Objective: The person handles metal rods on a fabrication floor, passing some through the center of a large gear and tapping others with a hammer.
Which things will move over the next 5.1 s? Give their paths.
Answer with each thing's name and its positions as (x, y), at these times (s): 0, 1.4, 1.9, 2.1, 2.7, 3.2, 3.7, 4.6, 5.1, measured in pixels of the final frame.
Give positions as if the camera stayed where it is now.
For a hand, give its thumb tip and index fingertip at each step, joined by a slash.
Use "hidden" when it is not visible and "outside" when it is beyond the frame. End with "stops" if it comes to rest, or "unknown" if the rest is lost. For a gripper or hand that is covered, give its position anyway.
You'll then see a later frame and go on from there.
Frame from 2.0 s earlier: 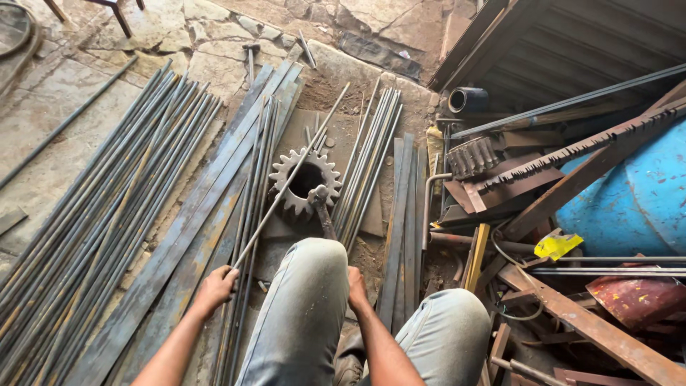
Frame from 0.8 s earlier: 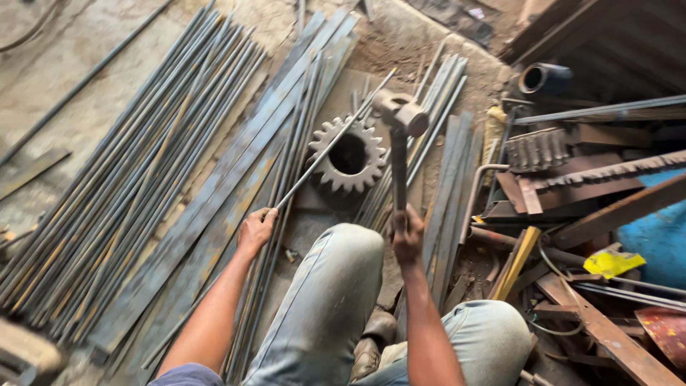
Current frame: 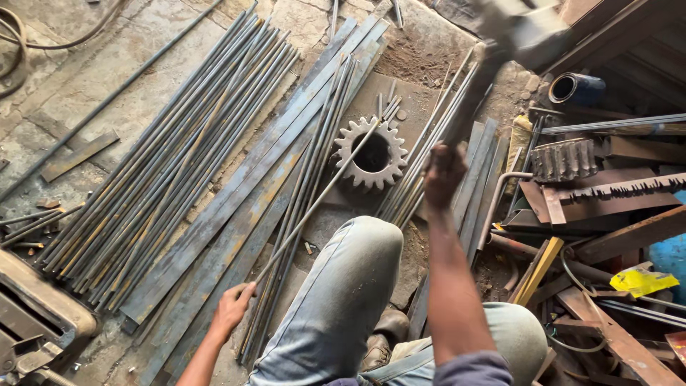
thin round steel rod with yellow tip: (303, 220) (295, 193) (250, 176) (246, 20) (336, 174) (337, 188) (420, 162) (459, 141) (430, 145)
metal-handled hammer: (479, 86) (403, 199) (406, 204) (406, 205) (406, 203) (405, 205) (409, 205) (406, 187) (410, 183)
left hand: (254, 283)/(253, 293) (264, 263)/(261, 265) (193, 57)/(215, 93) (276, 1)/(282, 24) (291, 207)/(312, 191) (274, 268)/(281, 268) (395, 224)/(412, 211) (464, 187)/(487, 203) (416, 166)/(441, 181)
right hand: (440, 152)/(428, 161) (397, 237)/(412, 236) (400, 245)/(413, 243) (400, 245)/(413, 243) (399, 244)/(413, 242) (399, 246)/(412, 243) (402, 244)/(413, 243) (406, 236)/(426, 220) (405, 237)/(407, 247)

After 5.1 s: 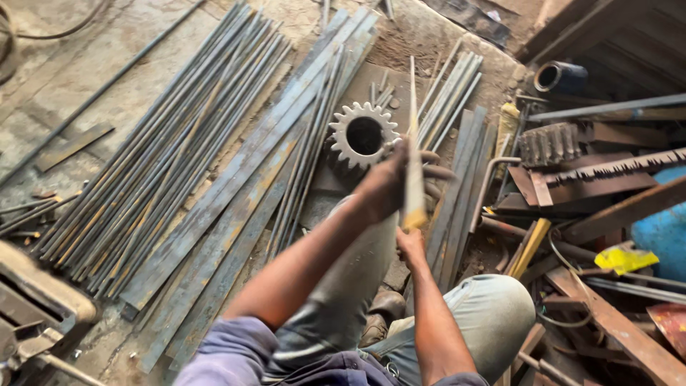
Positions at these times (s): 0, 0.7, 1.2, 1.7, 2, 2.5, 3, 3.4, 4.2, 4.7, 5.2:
thin round steel rod with yellow tip: (414, 129) (324, 159) (279, 202) (265, 227) (261, 237) (270, 220) (323, 147) (338, 138) (396, 147) stops
metal-handled hammer: (398, 172) (426, 138) (361, 139) (362, 142) (408, 86) (385, 149) (385, 183) (378, 187) stops
left hand: (401, 150)/(425, 165) (251, 250)/(249, 248) (202, 309)/(201, 307) (184, 340)/(183, 336) (181, 350)/(181, 359) (216, 305)/(210, 313) (272, 239)/(270, 233) (301, 200)/(315, 205) (381, 236)/(395, 213) stops
right hand: (395, 224)/(397, 235) (414, 194)/(401, 203) (369, 174)/(370, 187) (374, 168)/(374, 186) (397, 142)/(385, 158) (375, 176)/(379, 194) (381, 227)/(396, 220) (376, 231)/(390, 224) (375, 231)/(390, 228) (375, 236)/(388, 226) (371, 232)/(389, 225)

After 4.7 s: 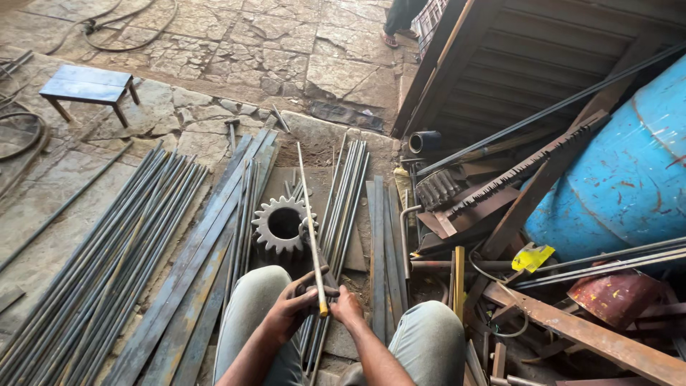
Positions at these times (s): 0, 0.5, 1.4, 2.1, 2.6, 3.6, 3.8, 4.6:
thin round steel rod with yellow tip: (310, 218) (311, 219) (308, 217) (310, 218) (311, 215) (317, 182) (311, 179) (291, 210)
metal-handled hammer: (322, 261) (323, 260) (324, 264) (321, 262) (321, 258) (328, 244) (328, 249) (330, 271)
left hand: (314, 292)/(326, 270) (317, 292)/(328, 269) (315, 289)/(324, 268) (316, 288)/(325, 267) (316, 287)/(326, 266) (332, 223)/(351, 226) (330, 217)/(349, 225) (288, 245)/(302, 255)
right hand: (329, 304)/(339, 291) (324, 302)/(340, 290) (323, 300)/(338, 291) (323, 300)/(338, 289) (320, 300)/(339, 286) (345, 314)/(345, 314) (343, 309)/(348, 310) (334, 304)/(337, 310)

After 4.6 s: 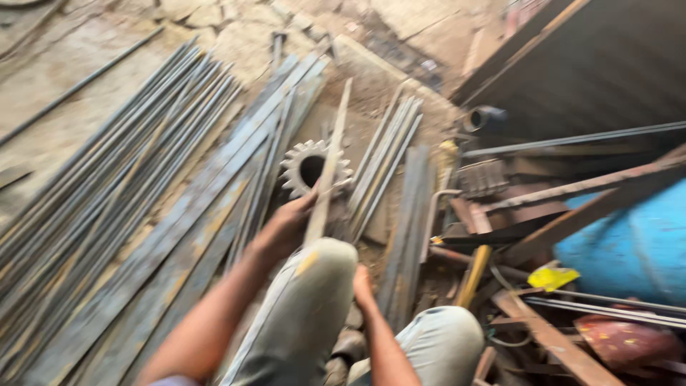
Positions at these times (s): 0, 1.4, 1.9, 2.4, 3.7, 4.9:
thin round steel rod with yellow tip: (331, 161) (284, 184) (359, 174) hidden hidden hidden
metal-handled hammer: (346, 227) (370, 209) (374, 239) (372, 237) (382, 229) (378, 232)
left hand: (321, 198)/(333, 212) (217, 293)/(216, 290) (319, 264)/(318, 261) (302, 276)/(301, 274) (371, 238)/(373, 204) (374, 230)/(362, 202)
right hand: (344, 260)/(345, 266) (359, 252)/(366, 253) (362, 273)/(368, 273) (363, 276)/(371, 274) (382, 233)/(398, 231) (389, 227)/(397, 230)

